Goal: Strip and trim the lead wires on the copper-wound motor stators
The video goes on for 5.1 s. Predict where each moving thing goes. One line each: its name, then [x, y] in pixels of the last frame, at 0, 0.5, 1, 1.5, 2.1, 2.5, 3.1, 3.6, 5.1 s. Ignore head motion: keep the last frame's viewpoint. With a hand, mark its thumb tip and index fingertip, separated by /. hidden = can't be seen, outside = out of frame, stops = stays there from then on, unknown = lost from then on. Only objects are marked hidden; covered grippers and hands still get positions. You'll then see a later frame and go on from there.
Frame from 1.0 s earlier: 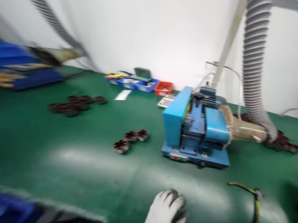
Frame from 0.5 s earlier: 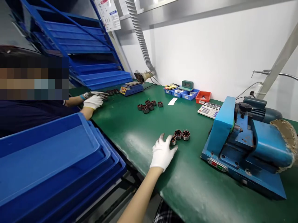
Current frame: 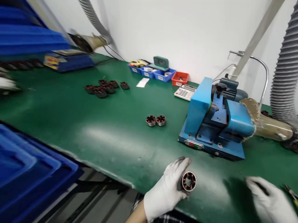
copper-wound motor stator: [188, 181] [198, 188] [203, 190] [201, 194] [205, 201] [205, 204] [202, 198] [203, 191] [202, 189]
left hand: [182, 194]/[188, 164] [204, 201]/[199, 165] [202, 195]/[200, 163] [202, 211]/[199, 166] [212, 205]/[207, 180] [210, 206]/[205, 181] [203, 199]/[202, 178] [205, 195]/[201, 176] [208, 189]/[211, 192]

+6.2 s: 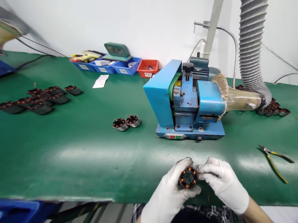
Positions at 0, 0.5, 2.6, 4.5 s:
copper-wound motor stator: [188, 177] [186, 190] [198, 170] [189, 171]
yellow-handled wire cutters: [271, 157] [271, 157] [271, 160] [285, 133]
left hand: [193, 189]/[192, 164] [186, 194]/[198, 183] [201, 170]/[204, 173] [194, 177]/[190, 163]
right hand: [200, 173]/[196, 176] [201, 176]/[201, 184] [262, 161]/[268, 160] [278, 133]/[277, 128]

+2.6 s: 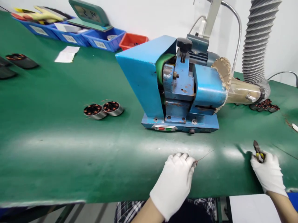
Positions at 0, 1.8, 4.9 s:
copper-wound motor stator: [189, 165] [178, 166] hidden
yellow-handled wire cutters: [259, 154] [277, 129] [236, 195]
left hand: [192, 165]/[195, 167] [184, 173]/[180, 158] unknown
right hand: [250, 155]/[255, 153] [268, 129]/[268, 124] [219, 199]/[206, 192]

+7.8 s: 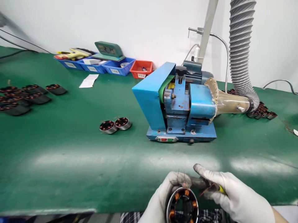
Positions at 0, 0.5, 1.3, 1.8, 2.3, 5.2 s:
copper-wound motor stator: [183, 206] [182, 206] [180, 205] [181, 206] [195, 186] hidden
copper-wound motor stator: [108, 127] [108, 127] [108, 127] [108, 127] [108, 127] [90, 141]
yellow-handled wire cutters: [215, 187] [215, 188] [217, 188] [221, 187] [230, 169] [230, 169]
right hand: [205, 193]/[191, 169] [206, 195]/[194, 186] [207, 194]/[200, 194] [209, 190]/[214, 200] [210, 184]/[211, 162] unknown

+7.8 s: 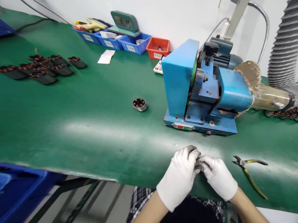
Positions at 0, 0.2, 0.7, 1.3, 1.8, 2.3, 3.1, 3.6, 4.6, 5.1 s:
copper-wound motor stator: [195, 163] [193, 161] [194, 161] [193, 166] [199, 176] [194, 182] [189, 164] [196, 162] [198, 170] [189, 159]
yellow-handled wire cutters: [246, 167] [246, 167] [246, 167] [246, 167] [246, 167] [246, 167] [263, 176] [248, 177] [217, 181] [228, 174]
left hand: [196, 166]/[199, 155] [196, 165]/[199, 164] [196, 166]/[199, 163] [198, 179]/[205, 172] [197, 177]/[206, 160] [191, 184]/[207, 178] [192, 175]/[194, 157] [199, 163]/[202, 164] [200, 170]/[204, 170] [194, 161]/[196, 159]
right hand: [201, 162]/[195, 165] [208, 155]/[208, 162] [203, 164]/[196, 164] [211, 167]/[208, 176] [213, 168]/[207, 172] [211, 170]/[210, 178] [248, 155]/[242, 154] unknown

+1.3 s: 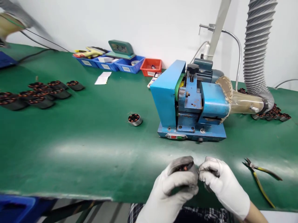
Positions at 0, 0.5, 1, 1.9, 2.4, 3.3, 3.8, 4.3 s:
copper-wound motor stator: [185, 173] [190, 182] [186, 189] [185, 173] [191, 170] [193, 179] [184, 169] [176, 170]
yellow-handled wire cutters: [256, 172] [256, 172] [256, 172] [253, 176] [239, 180] [211, 187] [218, 177] outside
left hand: [191, 186]/[195, 177] [190, 185]/[195, 166] [185, 192]/[196, 182] [188, 184]/[189, 166] [193, 171]/[197, 172] [195, 178]/[200, 178] [189, 170]/[191, 168] [177, 173]/[180, 158]
right hand: [202, 173]/[200, 182] [203, 173]/[199, 178] [202, 175]/[201, 184] [241, 158]/[236, 157] unknown

